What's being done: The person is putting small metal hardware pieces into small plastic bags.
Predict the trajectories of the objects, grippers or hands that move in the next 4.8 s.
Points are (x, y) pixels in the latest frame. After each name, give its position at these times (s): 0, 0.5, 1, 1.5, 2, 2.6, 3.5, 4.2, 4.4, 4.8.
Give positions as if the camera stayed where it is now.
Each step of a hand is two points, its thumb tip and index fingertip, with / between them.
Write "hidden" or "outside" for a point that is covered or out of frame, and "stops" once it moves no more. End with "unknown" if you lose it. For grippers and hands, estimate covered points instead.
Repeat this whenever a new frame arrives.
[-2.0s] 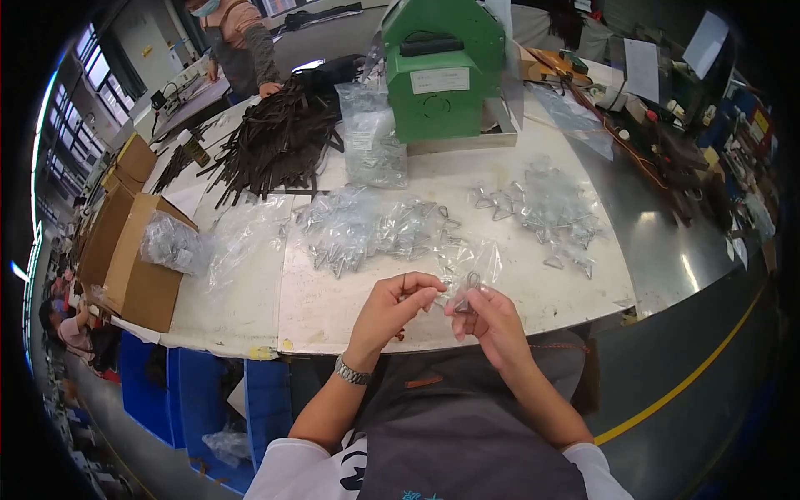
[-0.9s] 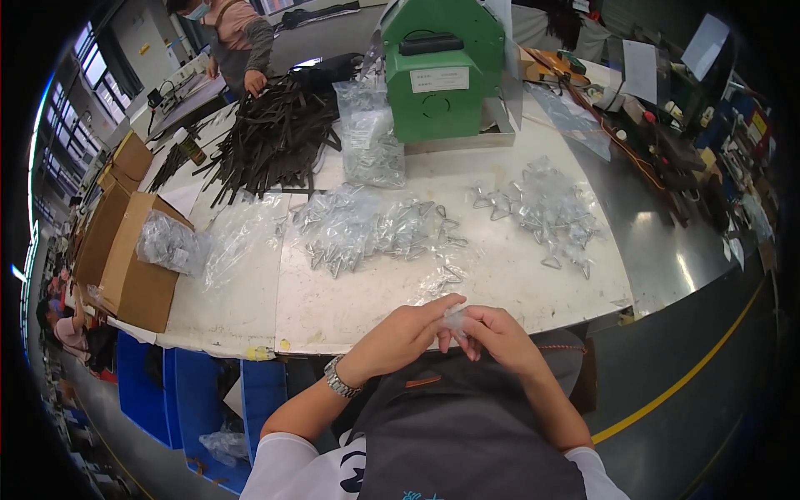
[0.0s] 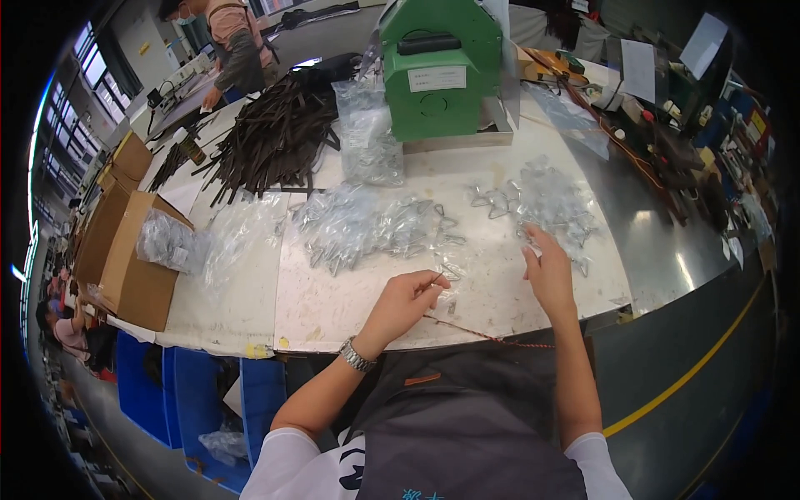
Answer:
metal clasp in small clear bag: (450, 240) (451, 228) (475, 262) (449, 293) (454, 285) (461, 274) (476, 289) (461, 285) (465, 283) (451, 307)
small metal tool on braided cord: (438, 279) (435, 271) (433, 262) (431, 254) (420, 283) (428, 289) (440, 298) (417, 297) (417, 295) (417, 290)
left hand: (441, 296)/(448, 286) (450, 255)/(454, 240) (453, 266)/(460, 253) (444, 267)/(441, 269) (420, 253)/(429, 260) (463, 287)/(470, 290) (460, 309)/(466, 311) (438, 288)/(441, 290) (451, 291)/(450, 300) (449, 307)/(454, 305)
right hand: (527, 247)/(529, 231) (468, 292)/(458, 267) (503, 232)/(481, 239) (456, 284)/(443, 291) (472, 273)/(450, 273) (475, 272)/(455, 269) (503, 262)/(478, 263) (484, 272)/(457, 263) (471, 282)/(453, 269) (455, 311)/(436, 291)

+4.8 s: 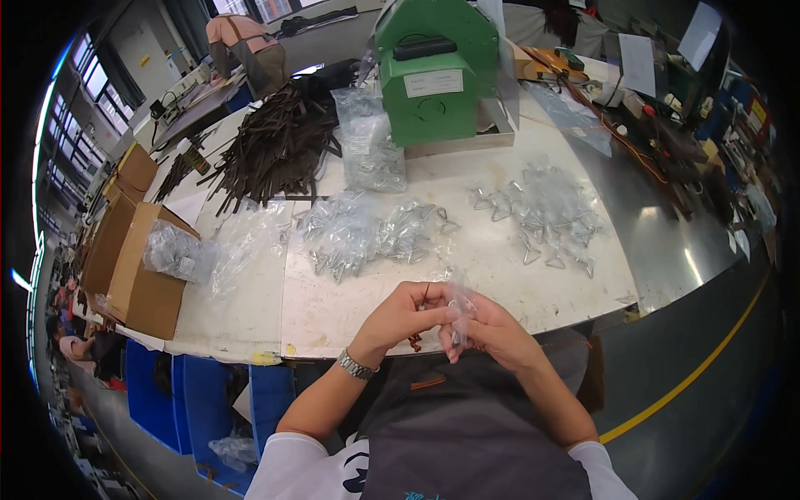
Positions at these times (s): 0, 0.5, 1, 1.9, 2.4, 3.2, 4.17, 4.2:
metal clasp in small clear bag: hidden (442, 284) (442, 284) (451, 283) (449, 286) (456, 285) (464, 289) (464, 290)
left hand: (457, 313)/(463, 310) (460, 312)/(461, 310) (446, 328)/(468, 304) (438, 297)/(436, 283) (440, 294)/(435, 279) (444, 287)/(440, 284) (448, 301)/(448, 302) (447, 300)/(448, 300)
right hand: (463, 317)/(444, 297) (464, 330)/(459, 332) (473, 331)/(462, 343) (490, 277)/(501, 252) (462, 290)/(466, 285) (467, 276)/(470, 264) (495, 264)/(473, 268) (494, 264)/(473, 269)

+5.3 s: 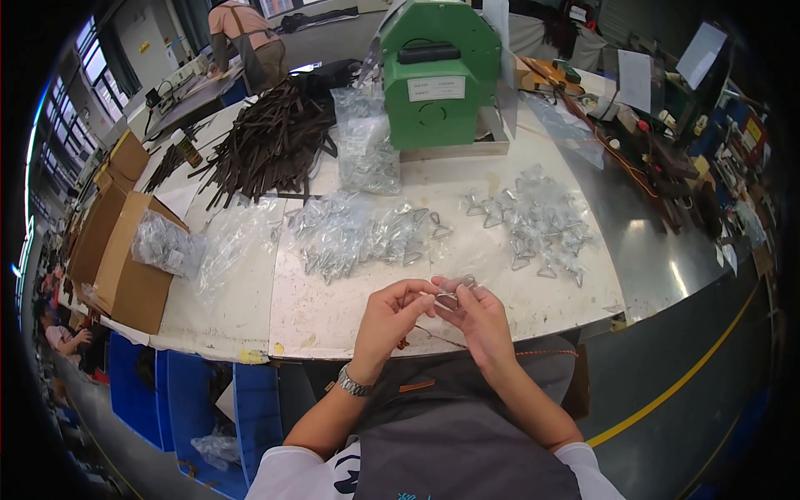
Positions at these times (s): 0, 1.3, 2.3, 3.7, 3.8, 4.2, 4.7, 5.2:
metal clasp in small clear bag: (450, 295) (442, 330) (521, 239) hidden hidden hidden hidden hidden
metal clasp in small clear bag: (440, 231) (440, 231) (447, 228) (463, 292) (458, 295) (456, 289) (447, 284) (454, 268)
small metal tool on braided cord: hidden hidden (455, 235) (426, 283) (422, 282) (415, 276) (407, 278) hidden
left hand: (430, 298)/(436, 295) (423, 331)/(442, 302) (441, 241)/(440, 236) (440, 290)/(437, 281) (442, 294)/(441, 294) (431, 282)/(434, 293) (431, 278)/(438, 284) (455, 286)/(454, 274)
right hand: (462, 287)/(444, 285) (449, 333)/(447, 347) (514, 251)/(520, 227) (462, 299)/(464, 295) (463, 299)/(462, 297) (473, 280)/(466, 282) (462, 279)/(459, 270) (466, 276)/(463, 270)

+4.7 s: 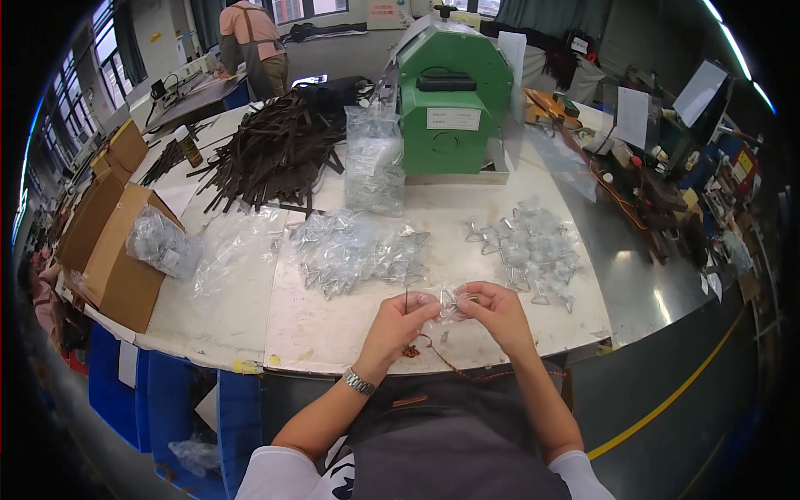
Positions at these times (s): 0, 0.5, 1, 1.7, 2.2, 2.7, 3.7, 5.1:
metal clasp in small clear bag: (448, 306) (454, 292) (453, 315) (453, 314) (454, 309) (441, 338) (448, 348) (521, 249)
small metal tool on braided cord: (408, 299) hidden hidden (406, 315) hidden hidden (371, 293) (421, 293)
left hand: (431, 300)/(437, 306) (455, 309)/(454, 297) (457, 329)/(457, 325) (432, 311)/(440, 310) (443, 316)/(440, 325) (440, 331)/(446, 331) (407, 316)/(414, 310) (418, 295)/(422, 286)
right hand: (462, 303)/(458, 294) (464, 300)/(461, 294) (467, 306)/(451, 302) (480, 297)/(457, 293) (466, 308)/(448, 296) (439, 345)/(422, 328) (459, 350)/(446, 357) (501, 270)/(509, 252)

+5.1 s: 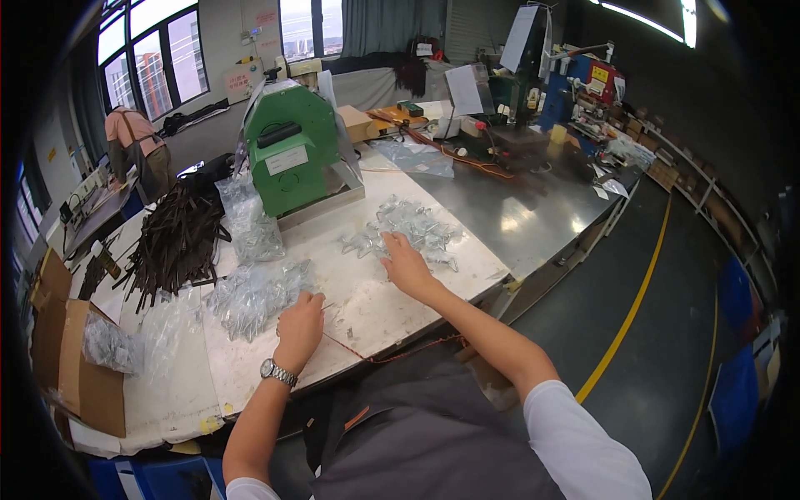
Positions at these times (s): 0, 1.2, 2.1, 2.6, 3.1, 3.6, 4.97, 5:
metal clasp in small clear bag: hidden (305, 325) (322, 307) (336, 322) (328, 316) (331, 314) (328, 347) (330, 349)
small metal tool on braided cord: (321, 310) (284, 314) (312, 326) (314, 328) (287, 340) hidden hidden hidden
left hand: (320, 312)/(320, 304) (297, 317)/(296, 316) (325, 321)/(333, 324) (325, 325)/(332, 330) (313, 320)/(322, 321) (325, 330)/(334, 342) (310, 348)/(322, 327) (315, 350)/(326, 328)
right hand: (380, 264)/(380, 247) (311, 334)/(312, 334) (321, 294)/(311, 298) (336, 297)/(322, 311) (343, 288)/(322, 300) (332, 306)/(323, 297) (336, 345)/(343, 364) (337, 345)/(343, 364)

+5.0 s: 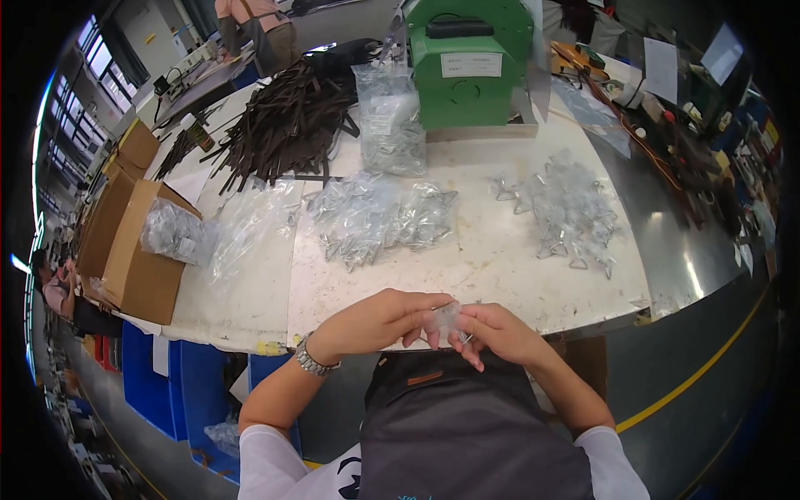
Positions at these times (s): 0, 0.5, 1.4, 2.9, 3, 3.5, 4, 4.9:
metal clasp in small clear bag: hidden hidden hidden (465, 274) (470, 275) (469, 292) (463, 289) (454, 323)
small metal tool on braided cord: hidden hidden (448, 200) (433, 294) (434, 295) (419, 302) (405, 310) (421, 305)
left hand: (429, 320)/(451, 293) (442, 309)/(457, 284) (438, 210)/(434, 207) (461, 292)/(467, 290) (461, 294)/(469, 294) (457, 319)/(463, 314) (442, 293)/(452, 297) (451, 317)/(457, 312)
right hand: (456, 320)/(453, 342) (459, 313)/(448, 328) (503, 258)/(500, 236) (481, 253)/(454, 254) (497, 243)/(462, 243) (498, 258)/(469, 266) (485, 271)/(458, 273) (463, 326)/(443, 339)

